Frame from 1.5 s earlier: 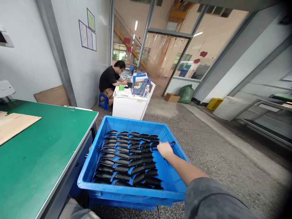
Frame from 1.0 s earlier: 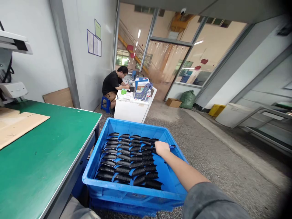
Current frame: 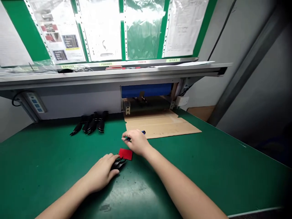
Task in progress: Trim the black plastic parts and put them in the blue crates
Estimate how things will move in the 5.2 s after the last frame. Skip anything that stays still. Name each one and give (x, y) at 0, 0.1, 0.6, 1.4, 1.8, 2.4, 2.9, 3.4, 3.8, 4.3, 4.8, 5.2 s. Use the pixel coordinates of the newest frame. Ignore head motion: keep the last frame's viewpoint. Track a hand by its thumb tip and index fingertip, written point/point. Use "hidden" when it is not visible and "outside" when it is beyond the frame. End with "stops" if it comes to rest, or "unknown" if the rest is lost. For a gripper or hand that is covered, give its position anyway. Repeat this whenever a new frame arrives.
blue trimming knife: (137, 135) (132, 144) (131, 144) (135, 143) (136, 146) hidden hidden (126, 149) (130, 163) (126, 153) (121, 147) (135, 143)
short curved black plastic part: (119, 162) (113, 154) (105, 148) (105, 149) (105, 150) (106, 151) (104, 150) (102, 150) (101, 150) (98, 153) (95, 153) (93, 153)
short curved black plastic part: (120, 167) (116, 154) (107, 166) (111, 185) (111, 185) (111, 185) (111, 185) (111, 185) (111, 186) (115, 152) (104, 149) (104, 149)
left hand: (119, 169)/(122, 158) (116, 158)/(119, 152) (102, 149)/(104, 143) (101, 150)/(103, 142) (101, 152)/(103, 143) (102, 151)/(101, 143) (102, 150)/(100, 144) (102, 149)/(101, 148) (99, 146)/(98, 144) (104, 148)/(104, 145) (99, 148)/(100, 142) (96, 147)/(100, 143)
right hand: (124, 139)/(124, 140) (125, 140)/(127, 143) (113, 155)/(115, 150) (114, 156)/(121, 156) (114, 157)/(122, 159) (117, 152)/(118, 151) (117, 150)/(123, 157) (122, 150)/(121, 154) (116, 187)/(124, 177) (123, 155)/(123, 157) (112, 155)/(115, 148) (113, 158)/(117, 151)

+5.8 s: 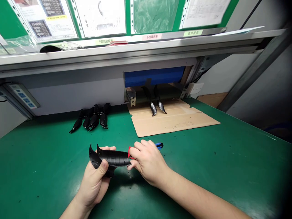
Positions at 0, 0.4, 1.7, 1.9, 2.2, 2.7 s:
blue trimming knife: (157, 145) (159, 147) (137, 154) (133, 154) (133, 157) (128, 158)
short curved black plastic part: (99, 163) (98, 164) (100, 162) (101, 163) (104, 167) (101, 164)
left hand: (105, 156)/(105, 148) (106, 158)/(106, 151) (102, 151)/(102, 144) (103, 152)/(102, 144) (104, 156)/(103, 148) (102, 154)/(100, 146)
right hand: (125, 164)/(135, 158) (124, 163)/(136, 160) (126, 172)/(129, 154) (127, 168)/(128, 155) (132, 168)/(124, 157) (134, 161)/(134, 166)

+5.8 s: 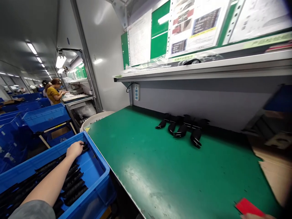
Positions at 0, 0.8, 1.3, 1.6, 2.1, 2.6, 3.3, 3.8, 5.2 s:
red cloth pad: (250, 209) (250, 209) (250, 209) (250, 209) (275, 218) outside outside outside hidden
long ribbed black plastic part: hidden hidden (252, 207) (191, 174) (206, 200) (217, 214) (215, 217) (214, 217) outside
short curved black plastic part: hidden hidden (219, 136) (210, 131) (242, 166) (259, 185) (261, 188) (264, 192) hidden
short curved black plastic part: hidden hidden (220, 154) (226, 155) (254, 189) (263, 201) (267, 205) (273, 210) hidden
thin black plastic sprue: hidden hidden (223, 168) (201, 156) (219, 183) (225, 195) (225, 196) (226, 200) outside
left hand: (85, 146)/(83, 144) (253, 218)/(244, 208) (231, 169)/(240, 171) (223, 168)/(233, 165) (239, 195)/(252, 213) (245, 210)/outside (248, 214)/outside (250, 216)/outside outside

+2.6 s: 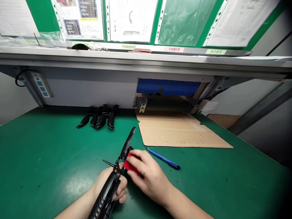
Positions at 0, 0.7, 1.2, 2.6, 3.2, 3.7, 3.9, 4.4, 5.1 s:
red cloth pad: (132, 164) (130, 167) (129, 171) hidden (144, 165) stops
long ribbed black plastic part: (103, 196) (103, 198) (102, 199) (137, 181) (135, 195) (123, 191) (118, 190) (114, 190) (108, 191)
long ribbed black plastic part: (110, 200) (110, 203) (109, 204) (153, 209) (145, 204) (139, 199) (136, 197) (137, 178) hidden
short curved black plastic part: (128, 144) (129, 145) (129, 147) hidden hidden hidden (146, 143) (123, 149) (129, 143)
short curved black plastic part: (129, 154) (130, 155) (131, 156) hidden hidden hidden (164, 146) (141, 158) (137, 184)
thin black plastic sprue: (114, 165) (114, 166) (114, 170) (120, 187) (128, 195) (130, 174) (130, 166) (127, 157) (126, 162)
left hand: (123, 168)/(118, 189) (124, 169)/(123, 185) (124, 170)/(127, 182) (130, 193)/(131, 184) (136, 210)/(118, 207) outside (126, 163)/(124, 171) (126, 162)/(127, 166) (120, 160)/(114, 169)
right hand: (133, 169)/(127, 158) (132, 170)/(126, 161) (134, 169)/(128, 161) (139, 186)/(136, 166) (134, 200)/(136, 195) outside (153, 148)/(150, 149) (137, 162)/(138, 152) (137, 178)/(140, 159)

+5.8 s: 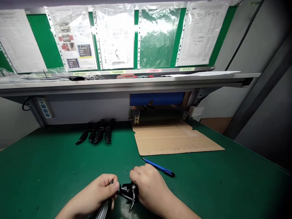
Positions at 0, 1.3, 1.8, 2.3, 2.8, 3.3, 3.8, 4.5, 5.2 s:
blue trimming knife: (159, 167) (159, 167) (159, 167) (159, 167) (149, 161) (145, 162) (138, 171) (159, 167) (156, 168)
long ribbed black plastic part: (104, 209) hidden hidden (122, 187) (119, 182) (119, 183) (118, 187) (117, 196) (117, 197)
short curved black plastic part: (129, 189) (130, 177) hidden hidden hidden hidden hidden hidden hidden
thin black plastic sprue: (127, 197) (108, 168) (1, 172) hidden hidden hidden hidden hidden hidden
left hand: (120, 185)/(115, 195) (119, 166)/(119, 170) (41, 143)/(49, 143) (123, 193)/(133, 177) (119, 170)/(123, 165) (119, 171)/(125, 182) (124, 176)/(125, 192) (125, 185)/(125, 202) (121, 189)/(122, 205)
right hand: (143, 184)/(139, 183) (130, 181)/(128, 173) unknown

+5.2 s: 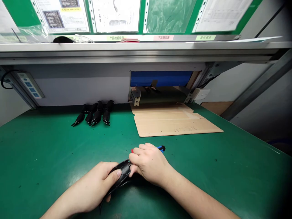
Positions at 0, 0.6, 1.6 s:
long ribbed black plastic part: (118, 176) (121, 180) (116, 166)
long ribbed black plastic part: (138, 170) (138, 170) (124, 166)
left hand: (122, 169)/(122, 182) (124, 170)/(122, 185) (121, 156)/(123, 159)
right hand: (126, 166)/(137, 163) (136, 171)/(142, 172) (125, 163)/(135, 158)

